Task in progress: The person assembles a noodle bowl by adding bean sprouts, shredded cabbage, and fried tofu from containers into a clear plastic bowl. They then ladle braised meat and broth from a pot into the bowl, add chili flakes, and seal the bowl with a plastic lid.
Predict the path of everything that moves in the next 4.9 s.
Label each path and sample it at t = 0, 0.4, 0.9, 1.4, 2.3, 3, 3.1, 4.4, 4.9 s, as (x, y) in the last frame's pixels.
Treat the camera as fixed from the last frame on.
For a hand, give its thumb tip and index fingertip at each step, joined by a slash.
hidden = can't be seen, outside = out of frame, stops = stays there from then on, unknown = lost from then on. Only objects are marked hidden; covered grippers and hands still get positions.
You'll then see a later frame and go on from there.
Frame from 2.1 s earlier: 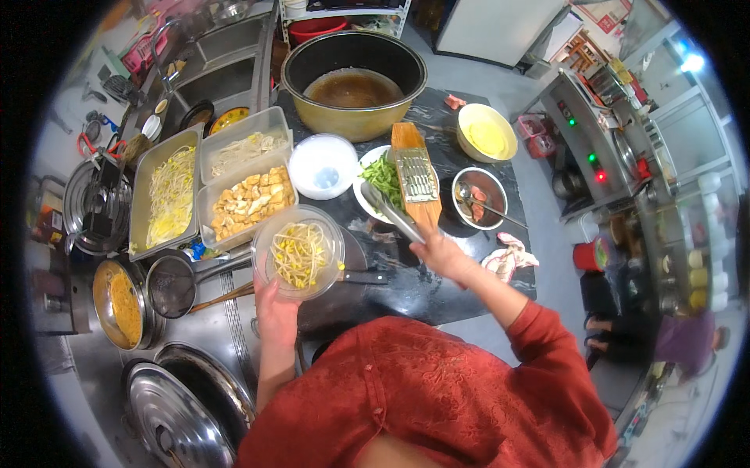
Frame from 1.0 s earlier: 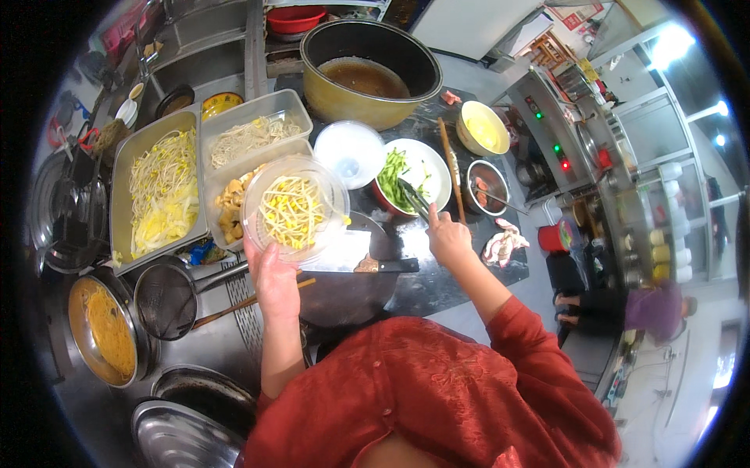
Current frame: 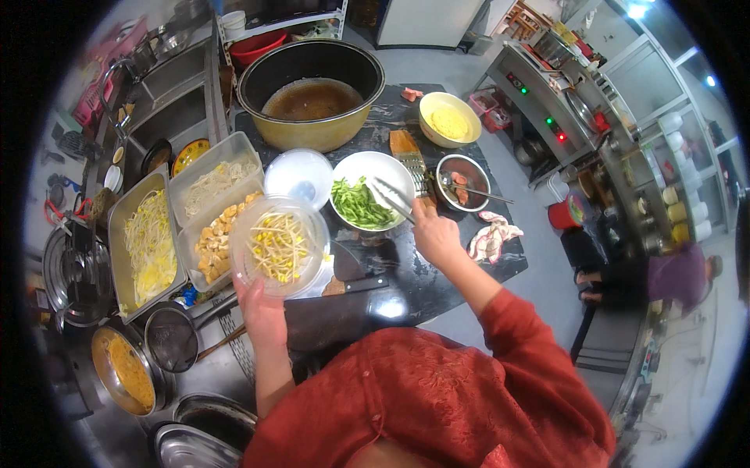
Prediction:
clear plastic bowl: (279, 246) (286, 261) (289, 272) (289, 279) (275, 287) (329, 250) (329, 244) (354, 245) (339, 241)
metal tongs: (400, 201) (421, 195) (418, 200) (404, 197) (406, 197) (401, 207) (407, 204) (422, 205) (427, 203)
wooden grater with metal blade: (411, 170) (412, 177) (406, 171) (372, 187) (390, 182) stops
bunch of shredded cucumber: (359, 202) (359, 202) (359, 202) (359, 202) (359, 202) (359, 202) (359, 202) (345, 245) (335, 238)
left hand: (258, 282)/(241, 249) (266, 294)/(249, 262) (275, 307)/(251, 274) (276, 314)/(253, 282) (264, 324)/(240, 293) (322, 274)/(296, 257) (325, 266)/(299, 250) (320, 243)/(315, 229) (301, 242)/(303, 223)
right hand: (415, 227)/(418, 199) (418, 236)/(441, 209) (424, 234)/(435, 206) (419, 234)/(429, 199) (421, 228)/(437, 187) (417, 232)/(420, 210) (426, 230)/(425, 198) (421, 199)/(424, 204) (434, 216)/(426, 207)

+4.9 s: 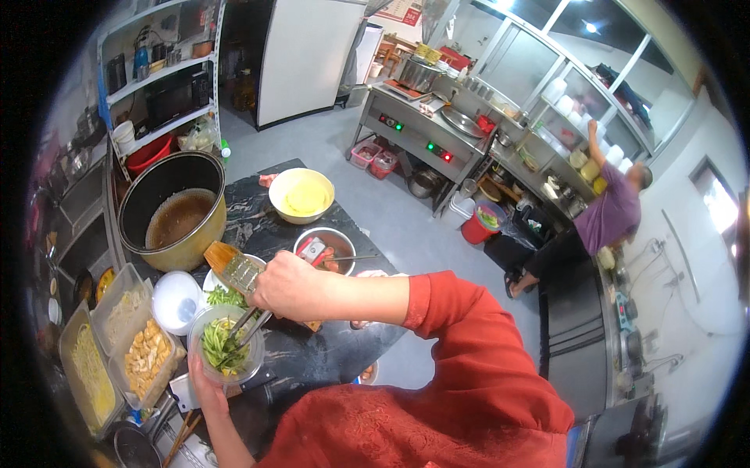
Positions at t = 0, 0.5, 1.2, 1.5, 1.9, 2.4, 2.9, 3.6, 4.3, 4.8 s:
clear plastic bowl: (226, 345) (225, 341) (169, 449) outside outside (148, 467) (105, 443) (107, 450) stops
metal tongs: (268, 297) (263, 280) (103, 329) (79, 364) (79, 365) (85, 364) hidden (64, 350) (66, 346) (68, 363)
bunch of shredded cucumber: (223, 344) (221, 345) (172, 454) outside outside outside (109, 449) hidden hidden hidden
bunch of shredded cabbage: hidden hidden (104, 402) (104, 402) (104, 402) (103, 412) hidden (118, 447) stops
bunch of shredded cabbage: hidden hidden hidden hidden hidden hidden hidden hidden (71, 398) (110, 453)
left hand: (193, 355)/(194, 336) (210, 368)/(193, 353) outside/(164, 466) outside outside outside (116, 463)/(116, 464) outside/(116, 467) outside/(118, 467) unknown
right hand: (279, 307)/(270, 301) (302, 277)/(274, 257) (125, 316)/(103, 297) (90, 369)/(76, 360) (86, 362)/(78, 356) (89, 362)/(85, 357) unknown

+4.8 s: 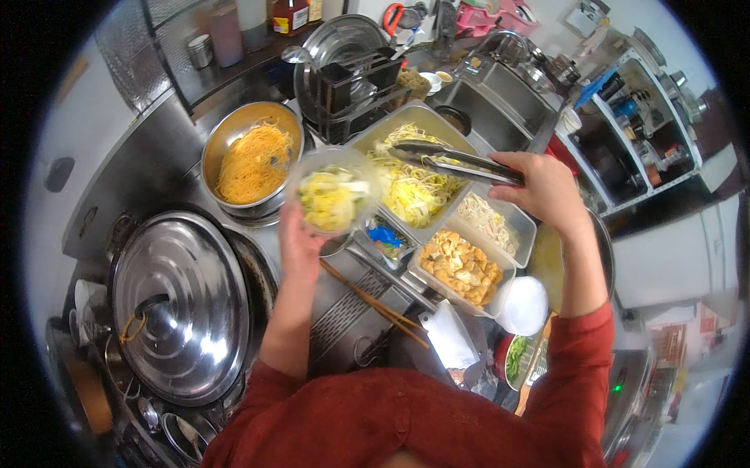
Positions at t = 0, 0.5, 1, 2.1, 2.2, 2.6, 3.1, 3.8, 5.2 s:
clear plastic bowl: (334, 191) (307, 192) (349, 200) (420, 258) (432, 269) (479, 306) (477, 327) (389, 314) (387, 294)
metal tongs: (464, 164) (439, 187) (448, 196) (502, 273) (521, 285) (556, 341) (551, 367) (483, 265) (512, 285)
bunch of shredded cabbage: (329, 200) (304, 200) (347, 208) hidden hidden hidden hidden hidden hidden
bunch of shredded cabbage: (327, 188) (295, 190) hidden hidden hidden hidden hidden hidden hidden
bunch of shredded cabbage: hidden (376, 181) (357, 166) (414, 260) (429, 271) (473, 305) (473, 325) (386, 316) (386, 295)
portion of fried tofu pieces: hidden hidden hidden hidden hidden hidden hidden (440, 252) (383, 295)
left hand: (295, 204)/(302, 185) (273, 210)/(277, 192) (318, 211)/(316, 192) (386, 256)/(387, 232) (401, 267)/(402, 241) (455, 305)/(453, 272) (454, 324)/(456, 295) (357, 323)/(363, 295) (355, 304)/(355, 281)
right hand: (496, 202)/(495, 161) (444, 203)/(447, 185) (482, 234)/(479, 200) (509, 300)/(517, 266) (527, 309)/(536, 276) (562, 365)/(575, 333) (556, 386)/(571, 356) (484, 280)/(488, 258) (513, 302)/(523, 283)

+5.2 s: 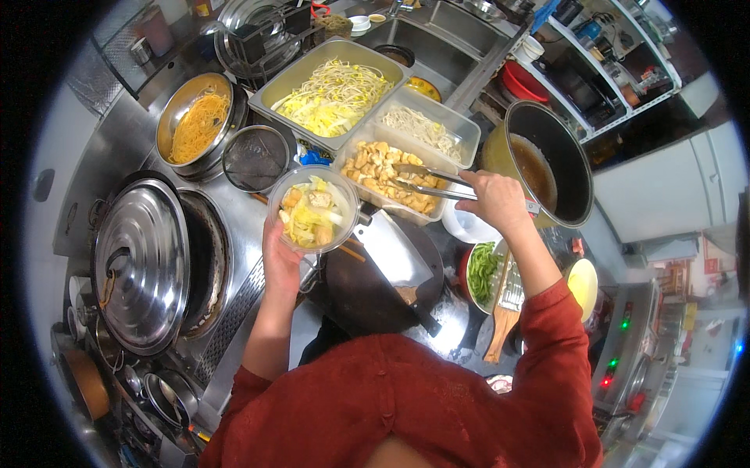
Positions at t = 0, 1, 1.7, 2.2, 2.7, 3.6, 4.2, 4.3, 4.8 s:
clear plastic bowl: (313, 209) (315, 210) (322, 192) (344, 173) (384, 150) (384, 162) (348, 160) (346, 160) (372, 159)
metal tongs: (455, 187) (482, 134) (453, 126) (482, 113) (512, 96) (464, 145) (485, 146) (485, 147) (534, 114)
bunch of shredded cabbage: (312, 211) (314, 210) (318, 195) (341, 175) (381, 155) hidden hidden hidden hidden
portion of fried tofu pieces: (309, 211) (311, 212) (318, 195) (340, 177) (380, 157) (380, 177) (341, 175) (339, 176) (366, 174)
bunch of pale noodles: hidden (420, 125) (420, 125) (430, 100) (424, 56) (390, 164) (351, 157) (349, 158) (374, 157)
bunch of pale noodles: hidden hidden hidden hidden hidden hidden (446, 146) (447, 146) (473, 85)
left hand: (277, 220)/(283, 203) (278, 220)/(289, 201) (281, 203)/(291, 182) (313, 180)/(315, 156) (356, 158)/(351, 147) (347, 158)/(351, 144) (309, 162)/(322, 142) (307, 163)/(320, 143) (340, 161)/(341, 148)
right hand: (460, 205)/(468, 183) (486, 156)/(494, 128) (453, 141)/(470, 127) (500, 137)/(506, 120) (541, 152)/(545, 119) (493, 176)/(484, 132) (487, 160)/(498, 145) (486, 159)/(496, 145) (553, 150)/(562, 129)

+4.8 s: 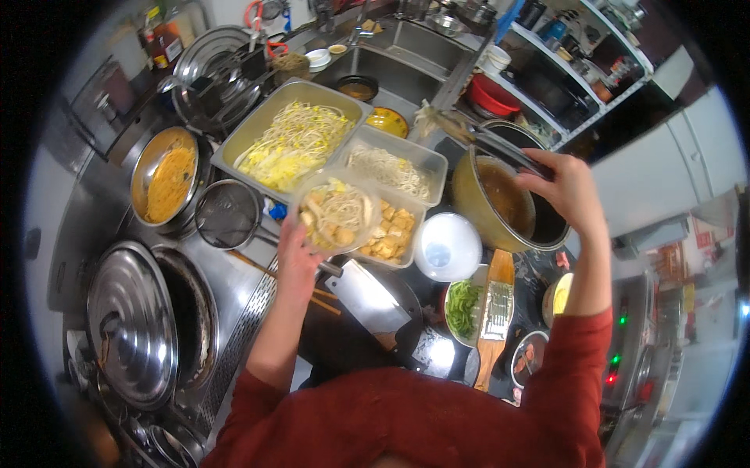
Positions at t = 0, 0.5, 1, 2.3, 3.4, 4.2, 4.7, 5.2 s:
clear plastic bowl: (335, 211) (345, 218) (318, 214) (343, 201) (280, 249) (281, 273) outside outside
metal tongs: (498, 143) (423, 196) (438, 158) (430, 179) (339, 272) (272, 169) hidden hidden
portion of fried tofu pieces: (332, 227) (340, 238) (314, 233) (341, 219) hidden hidden hidden hidden
bunch of pale noodles: (337, 208) (347, 220) (319, 217) (343, 201) (282, 247) (284, 268) (427, 463) outside
bunch of pale noodles: (429, 122) (356, 211) (323, 212) (348, 197) hidden hidden hidden hidden
left hand: (302, 219)/(304, 201) (309, 227)/(312, 200) (281, 229)/(295, 203) (308, 213)/(309, 194) (251, 258)/(258, 234) (267, 284)/(260, 246) (399, 452)/(425, 423) outside
right hand: (522, 180)/(530, 153) (454, 221)/(454, 183) (464, 192)/(467, 160) (468, 222)/(474, 180) (380, 285)/(379, 232) (310, 249)/(316, 232) outside outside

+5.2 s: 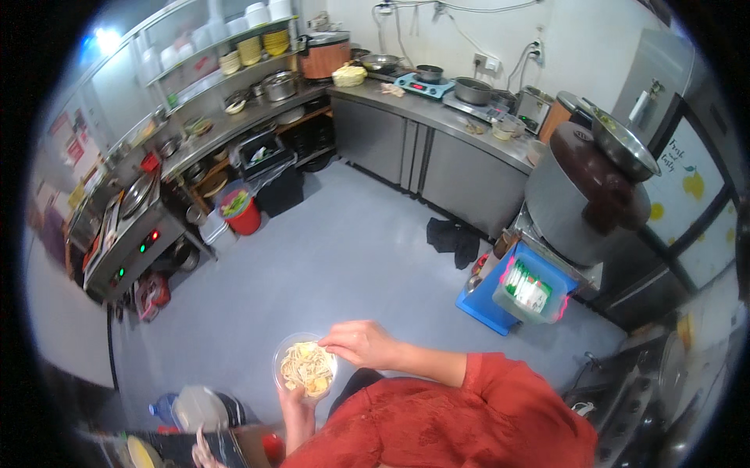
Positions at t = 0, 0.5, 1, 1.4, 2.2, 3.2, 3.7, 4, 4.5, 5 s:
clear plastic bowl: (305, 367) (351, 159) (403, 102) (415, 93) (449, 106) stops
bunch of pale noodles: (305, 366) (350, 161) (401, 105) (414, 95) (449, 108) stops
metal ladle with black handle: hidden hidden (474, 72) (483, 85) (483, 88) (469, 108) (471, 103) (474, 107) (485, 105) (499, 112)
left hand: (305, 388)/(291, 359) (327, 188)/(332, 190) (377, 123)/(385, 132) (392, 110)/(396, 117) (434, 117)/(436, 124) (423, 107)/(425, 117) (452, 86)/(449, 94) (456, 91)/(454, 95) (462, 87)/(458, 90) (465, 88)/(461, 90)
right hand: (330, 346)/(324, 341) (397, 209)/(395, 208) (451, 137)/(451, 136) (499, 106)/(499, 100) (492, 100)/(494, 101) (493, 123)/(494, 121) (475, 102)/(478, 98) (483, 106)/(484, 102) (487, 101)/(491, 97) (504, 108)/(506, 105)

